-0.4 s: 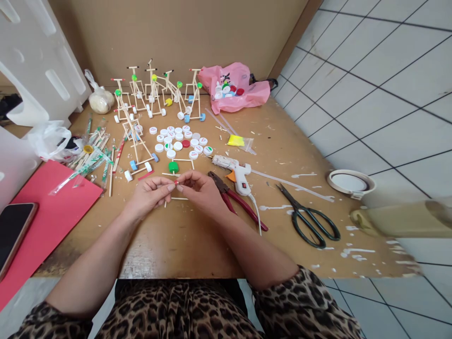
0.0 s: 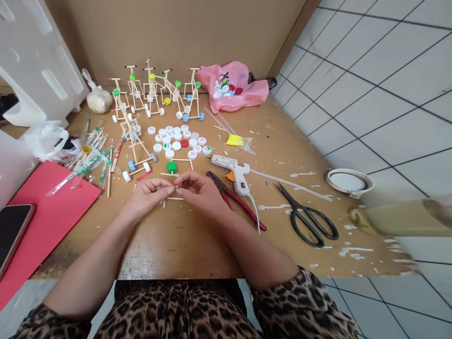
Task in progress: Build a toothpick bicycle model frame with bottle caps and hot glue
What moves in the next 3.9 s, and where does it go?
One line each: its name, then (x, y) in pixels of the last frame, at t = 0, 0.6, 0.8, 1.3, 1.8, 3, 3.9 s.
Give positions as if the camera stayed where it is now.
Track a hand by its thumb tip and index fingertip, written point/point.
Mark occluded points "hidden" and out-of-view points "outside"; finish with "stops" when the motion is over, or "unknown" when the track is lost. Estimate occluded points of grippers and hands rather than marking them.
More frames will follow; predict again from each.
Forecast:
thin wooden stick with red tip: (169, 187) (171, 187) (168, 186) (166, 183) (164, 182) (160, 178) (161, 179)
white hot glue gun: (236, 169) (236, 169) (236, 169) (237, 169) (235, 163) (221, 182) (220, 184)
left hand: (179, 187)/(173, 191) (180, 187)/(174, 190) (179, 187)/(174, 188) (177, 186)/(173, 185) (175, 183)/(172, 183) (169, 177)/(167, 177) (169, 178)/(168, 178)
right hand: (173, 190)/(175, 186) (174, 190)/(174, 189) (177, 189)/(172, 179) (239, 173)/(238, 176) (232, 177)/(237, 176) (207, 196)/(201, 192) (205, 195)/(201, 191)

